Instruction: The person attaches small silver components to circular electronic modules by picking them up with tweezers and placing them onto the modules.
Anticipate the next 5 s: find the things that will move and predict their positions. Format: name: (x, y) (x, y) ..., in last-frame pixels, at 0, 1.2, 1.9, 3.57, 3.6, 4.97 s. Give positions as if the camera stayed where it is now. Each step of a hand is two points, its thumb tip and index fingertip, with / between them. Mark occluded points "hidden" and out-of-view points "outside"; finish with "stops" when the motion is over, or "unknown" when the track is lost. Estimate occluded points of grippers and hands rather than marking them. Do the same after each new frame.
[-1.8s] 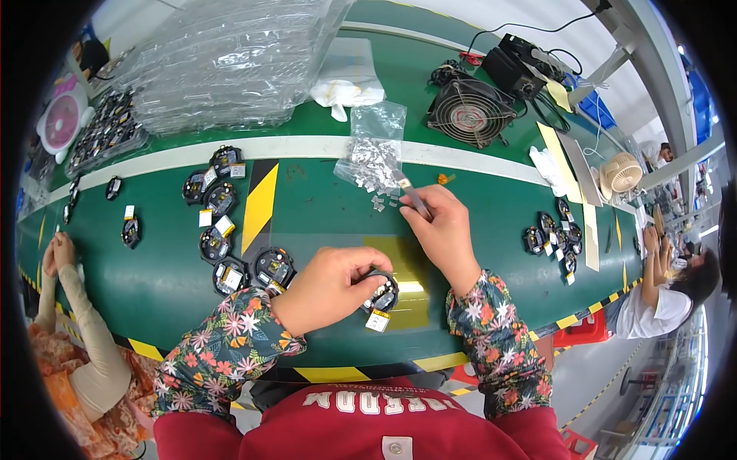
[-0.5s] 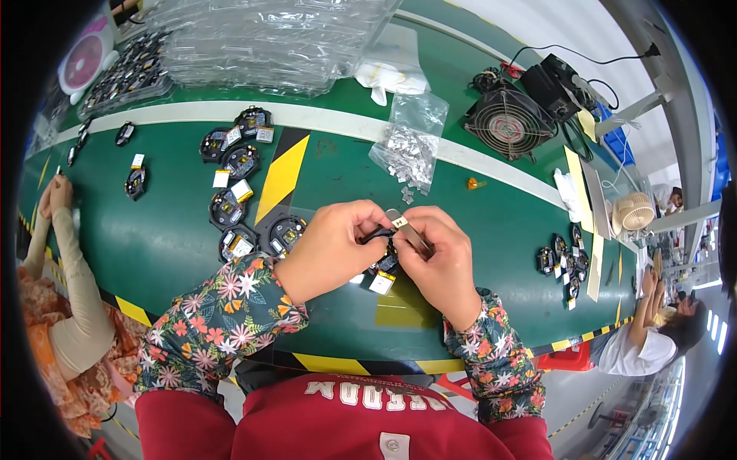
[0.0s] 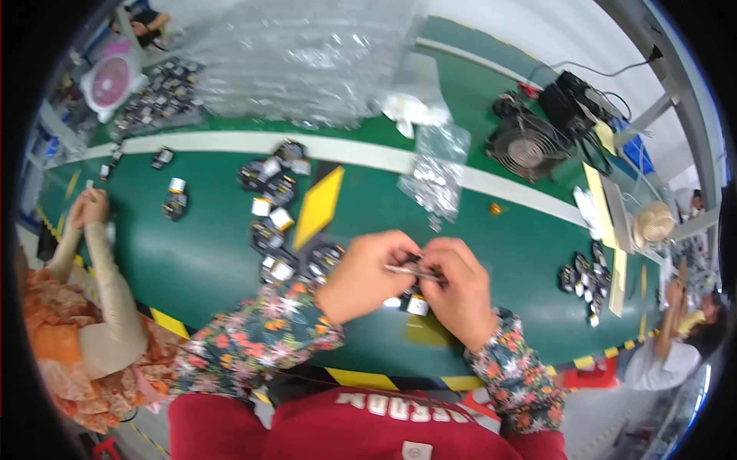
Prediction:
metal tweezers: (415, 273) (463, 217) (510, 207) (512, 239) (513, 238) hidden
round black electronic module with battery: (412, 283) (421, 306) (421, 302) (441, 313) (440, 312) (440, 288)
left hand: (416, 274)/(423, 256) (427, 297)/(436, 290) (428, 291)/(437, 284) (445, 306)/(451, 297) (445, 306)/(450, 297) (437, 281)/(451, 269)
right hand: (434, 270)/(436, 263) (462, 227)/(468, 224) (504, 222)/(496, 228) (500, 240)/(496, 235) (504, 238)/(499, 234) unknown

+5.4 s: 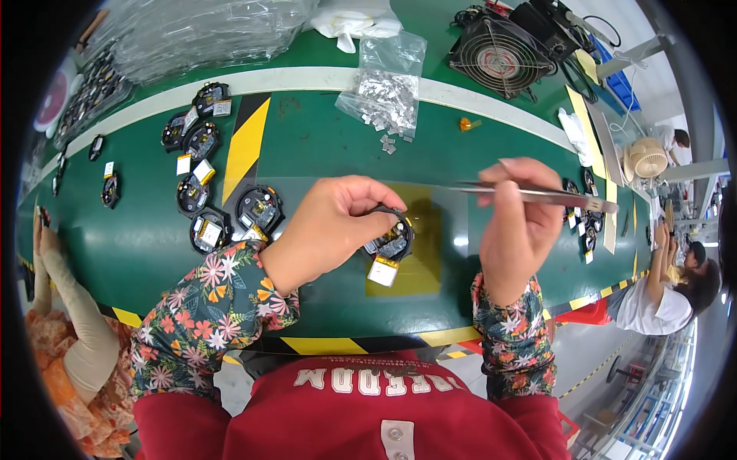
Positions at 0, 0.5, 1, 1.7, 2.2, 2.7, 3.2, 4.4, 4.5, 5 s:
metal tweezers: (536, 195) (403, 244) (412, 218) (534, 169) (468, 172) (403, 225) (390, 242) (397, 250) (392, 253) (393, 257)
round black electronic module with battery: (388, 235) (386, 220) (385, 220) (526, 207) (555, 175) stops
round black electronic module with battery: (212, 99) (212, 99) (212, 99) (220, 98) (226, 97) (384, 219) (386, 218) (389, 226) (385, 227) (383, 232)
left hand: (397, 220)/(407, 209) (396, 211)/(409, 197) (396, 209)/(411, 193) (237, 96)/(241, 78) (218, 93)/(220, 73) (381, 206)/(392, 190) (384, 208)/(395, 190) (391, 206)/(399, 197) (390, 201)/(397, 198) (391, 201)/(394, 205)
right hand: (500, 184)/(499, 165) (440, 223)/(405, 207) (426, 220)/(410, 205) (543, 181)/(537, 175) (473, 178)/(470, 169) (410, 204)/(413, 188) (416, 215)/(413, 204) (421, 219)/(418, 210) (417, 223)/(413, 213) (414, 223)/(410, 217)

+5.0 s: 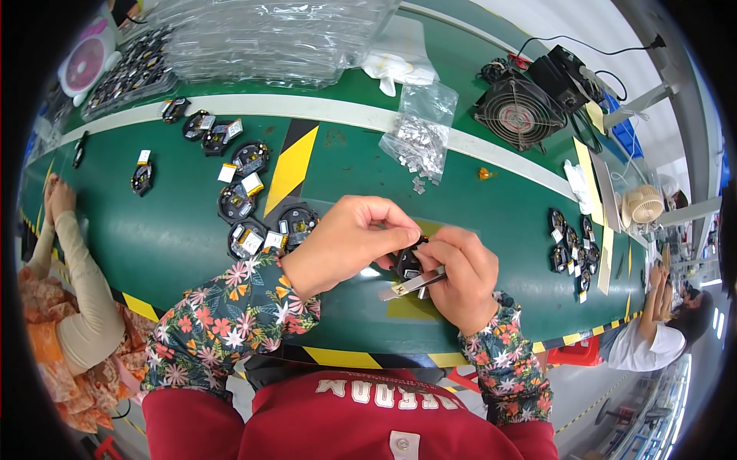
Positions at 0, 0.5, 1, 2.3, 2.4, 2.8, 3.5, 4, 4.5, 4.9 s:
metal tweezers: (416, 283) (416, 283) (410, 283) (409, 290) (409, 291) (400, 285) (446, 187) (433, 198) (416, 220) (425, 204)
round black electronic module with battery: (409, 260) (409, 262) (404, 264) (402, 265) (400, 266) (397, 265) (401, 259) (398, 241) (395, 244) (401, 253)
left hand: (420, 233)/(422, 237) (420, 236)/(416, 242) (418, 238)/(417, 244) (412, 239)/(408, 245) (412, 239)/(406, 246) (411, 243)/(409, 247) (408, 250)/(416, 237) (399, 233)/(409, 219) (400, 234)/(408, 222) (403, 242)/(412, 229)
right hand: (435, 255)/(435, 249) (429, 254)/(433, 252) (429, 256)/(430, 252) (423, 259)/(425, 255) (422, 259)/(424, 254) (422, 262)/(422, 255) (444, 193)/(451, 186) (432, 211)/(436, 206) (418, 233)/(419, 225) (420, 224)/(420, 214)

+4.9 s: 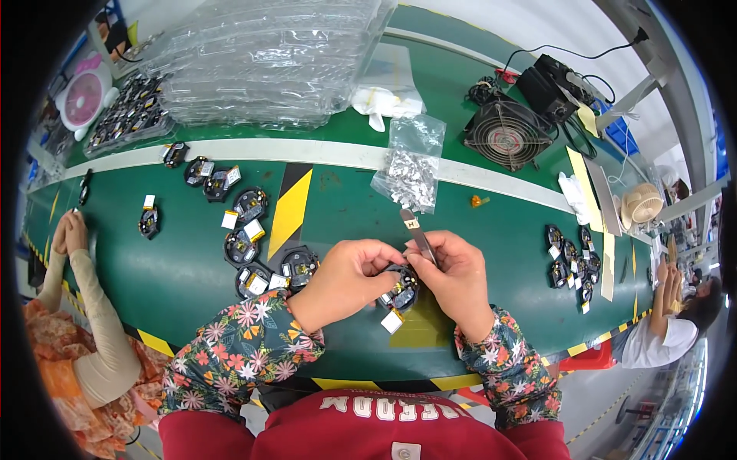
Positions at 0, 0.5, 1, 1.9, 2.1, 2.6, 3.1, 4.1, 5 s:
metal tweezers: (419, 238) (418, 246) (410, 253) (378, 276) (393, 267) (421, 244) (425, 223) (490, 239) (480, 244)
round black electronic module with battery: (398, 287) (398, 286) (392, 280) (393, 280) (396, 277) (394, 273) (396, 278) (409, 320) (408, 304)
left hand: (401, 276)/(409, 263) (400, 275)/(407, 263) (399, 270)/(402, 259) (392, 276)/(398, 257) (393, 270)/(399, 254) (393, 267)/(400, 252) (398, 272)/(408, 252) (418, 311)/(429, 301) (410, 295)/(424, 282)
right hand: (416, 258)/(416, 248) (419, 259)/(421, 252) (411, 265)/(415, 257) (410, 279)/(408, 269) (412, 270)/(413, 264) (412, 267)/(422, 255) (426, 248)/(424, 246) (482, 245)/(485, 235) (479, 242)/(478, 228)

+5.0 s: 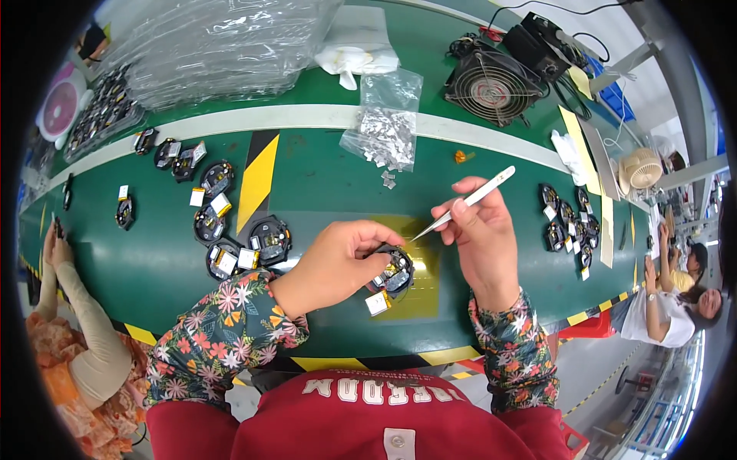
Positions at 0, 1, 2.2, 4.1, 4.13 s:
metal tweezers: (465, 202) (451, 205) (424, 241) (477, 175) (464, 177)
round black electronic module with battery: (390, 271) (386, 267) (368, 264) (528, 206) (528, 206)
left hand: (392, 262)/(406, 246) (393, 256)/(406, 243) (386, 254)/(395, 241) (386, 256)/(400, 223) (388, 259)/(401, 229)
right hand: (463, 199)/(463, 185) (443, 209)/(442, 194) (424, 245)/(417, 236) (496, 195)/(499, 187) (486, 195)/(488, 187)

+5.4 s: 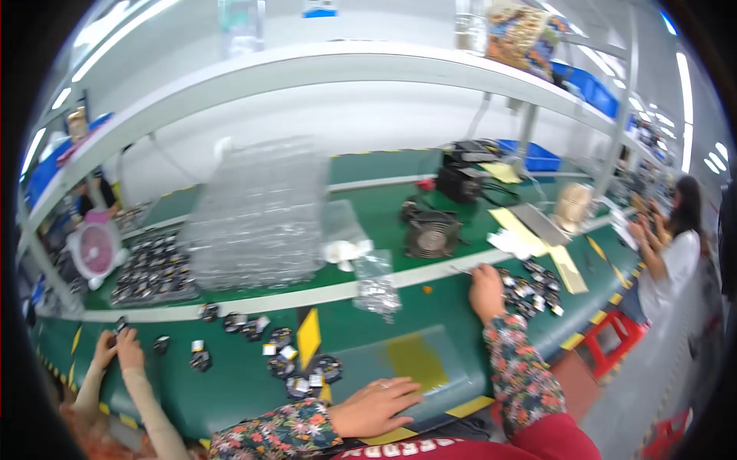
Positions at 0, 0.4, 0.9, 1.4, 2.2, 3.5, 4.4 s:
metal tweezers: (465, 271) (463, 274) (464, 276) (461, 276) (465, 276) (465, 255) hidden
round black electronic module with battery: (327, 369) (327, 369) (327, 369) (327, 369) (327, 369) (327, 369) (385, 352)
left hand: (416, 421)/(426, 399) outside unknown
right hand: (482, 280)/(478, 273) (484, 281)/(480, 275) (481, 281)/(478, 276) (480, 279)/(477, 274) (480, 281)/(477, 277) (479, 267)/(474, 258) (397, 347)/(399, 328)

